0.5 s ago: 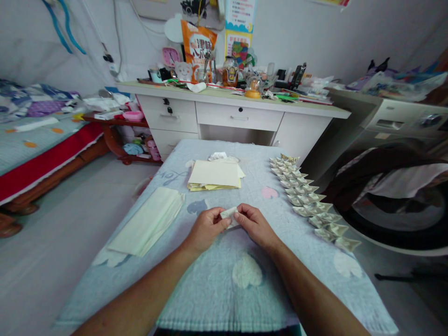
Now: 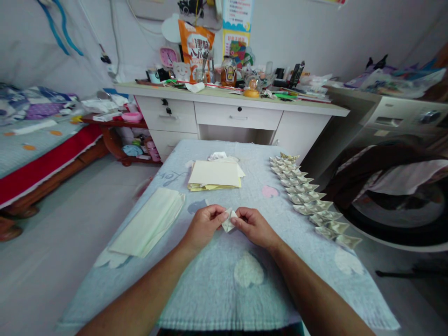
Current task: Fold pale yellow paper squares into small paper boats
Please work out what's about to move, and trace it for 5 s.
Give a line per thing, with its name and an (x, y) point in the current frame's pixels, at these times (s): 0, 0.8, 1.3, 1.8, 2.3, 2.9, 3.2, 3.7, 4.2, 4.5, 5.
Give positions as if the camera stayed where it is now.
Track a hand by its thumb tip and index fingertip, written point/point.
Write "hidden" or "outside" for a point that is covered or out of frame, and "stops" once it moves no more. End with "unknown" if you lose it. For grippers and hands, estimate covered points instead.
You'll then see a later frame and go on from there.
left hand: (229, 213)/(228, 218) (229, 219)/(236, 216) (230, 223)/(234, 224) (231, 232)/(232, 227) (232, 228)/(232, 228) (229, 225)/(229, 228) (227, 224)/(227, 226) (227, 223)/(226, 225) (229, 221)/(226, 224) (228, 220)/(225, 224) (231, 223)/(230, 221)
right hand: (231, 218)/(237, 227) (237, 221)/(238, 217) (243, 224)/(237, 223) (241, 229)/(236, 226) (239, 224)/(235, 229) (237, 224)/(235, 226) (238, 222)/(238, 224) stops

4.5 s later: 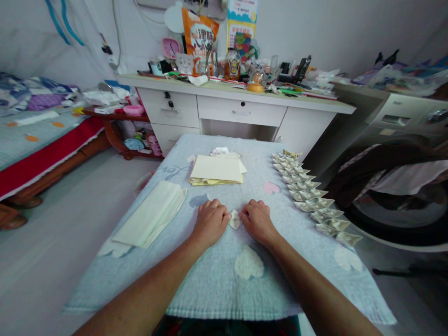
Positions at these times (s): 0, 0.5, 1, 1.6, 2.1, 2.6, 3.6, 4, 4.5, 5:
left hand: (230, 215)/(227, 219) (232, 218)/(231, 216) (230, 215)/(227, 218) (229, 215)/(226, 217) (221, 208)/(226, 209) (232, 215)/(238, 213) (232, 216)/(237, 214) (230, 213)/(236, 213) (229, 214)/(236, 213) (228, 216)/(233, 206)
right hand: (240, 214)/(243, 217) (239, 215)/(241, 218) (238, 213)/(242, 218) (238, 213)/(242, 217) (238, 214)/(242, 217) (238, 213)/(242, 217) (235, 211)/(244, 197) (233, 214)/(244, 195) (240, 215)/(246, 191) (240, 217)/(243, 211)

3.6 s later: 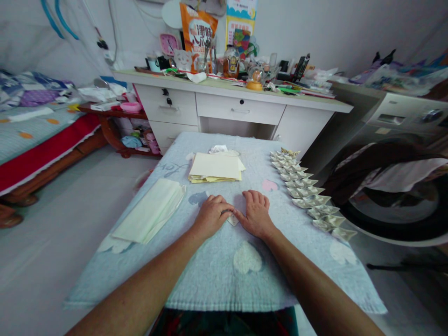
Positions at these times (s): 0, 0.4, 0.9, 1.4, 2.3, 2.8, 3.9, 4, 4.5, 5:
left hand: (230, 212)/(235, 210) (229, 210)/(235, 210) (228, 211)/(235, 210) (226, 213)/(231, 203) (235, 210)/(236, 211) (237, 211)/(231, 211) (226, 219)/(229, 222) (230, 222)/(231, 221) (231, 217)/(231, 220) (229, 215)/(226, 218)
right hand: (234, 208)/(242, 194) (232, 211)/(242, 192) (239, 212)/(245, 189) (238, 214)/(241, 208) (237, 210)/(239, 215) (238, 210)/(239, 208) (242, 221)/(235, 221) (241, 221)/(235, 222) (238, 217)/(238, 217) (238, 213)/(240, 216)

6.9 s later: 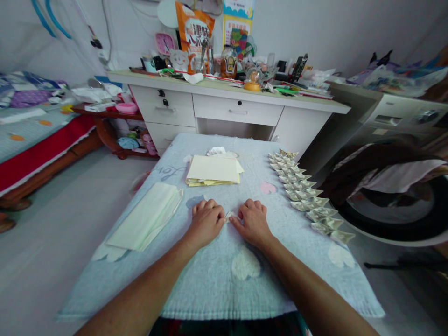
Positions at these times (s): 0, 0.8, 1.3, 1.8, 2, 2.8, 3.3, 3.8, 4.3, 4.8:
left hand: (224, 219)/(223, 219) (226, 219)/(229, 211) (225, 220)/(234, 211) (225, 220)/(233, 216) (225, 220)/(233, 216) (226, 219)/(233, 216) (225, 220)/(233, 215) (225, 220)/(233, 216) (230, 219)/(233, 215) (231, 212)/(225, 203)
right hand: (230, 217)/(239, 218) (233, 216)/(241, 217) (242, 215)/(241, 216) (239, 217)/(240, 219) (239, 216)/(241, 219) (231, 217)/(237, 203) (242, 217)/(239, 198) (242, 217)/(240, 197) (237, 219)/(233, 214) (234, 216)/(234, 210)

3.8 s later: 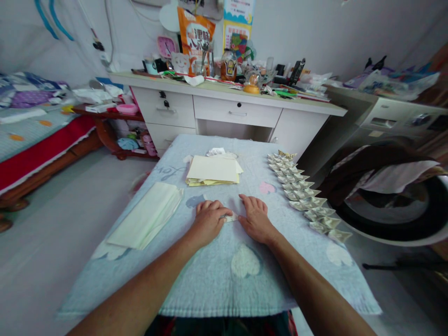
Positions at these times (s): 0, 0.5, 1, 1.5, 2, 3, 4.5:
small folded pale yellow paper: (230, 217) (231, 216) (230, 207) (231, 210) (233, 211) (235, 211) (231, 211)
left hand: (225, 219)/(233, 216) (229, 218)/(233, 214) (230, 211)/(224, 202) (229, 215)/(234, 206) (229, 216)/(238, 205) (232, 217)/(234, 208) (235, 218)/(230, 207)
right hand: (241, 217)/(239, 197) (236, 219)/(232, 214) (233, 215)/(233, 209) (233, 214)/(235, 214) (233, 215)/(236, 213) (238, 217)/(239, 208) (241, 214)/(239, 202)

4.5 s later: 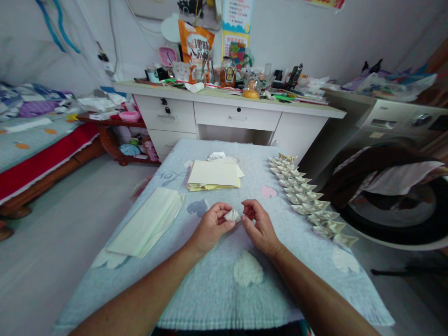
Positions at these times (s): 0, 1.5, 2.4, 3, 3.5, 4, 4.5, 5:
small folded pale yellow paper: (232, 216) (233, 220) (235, 224) stops
left hand: (237, 223)/(232, 212) (236, 221)/(231, 218) (233, 228)/(239, 223) (234, 230)/(235, 229) (236, 229)/(237, 230) (234, 225)/(235, 229) stops
right hand: (243, 218)/(240, 206) (238, 220)/(240, 217) (242, 228)/(239, 223) (241, 228)/(238, 227) (241, 228)/(239, 230) (239, 225)/(237, 228) stops

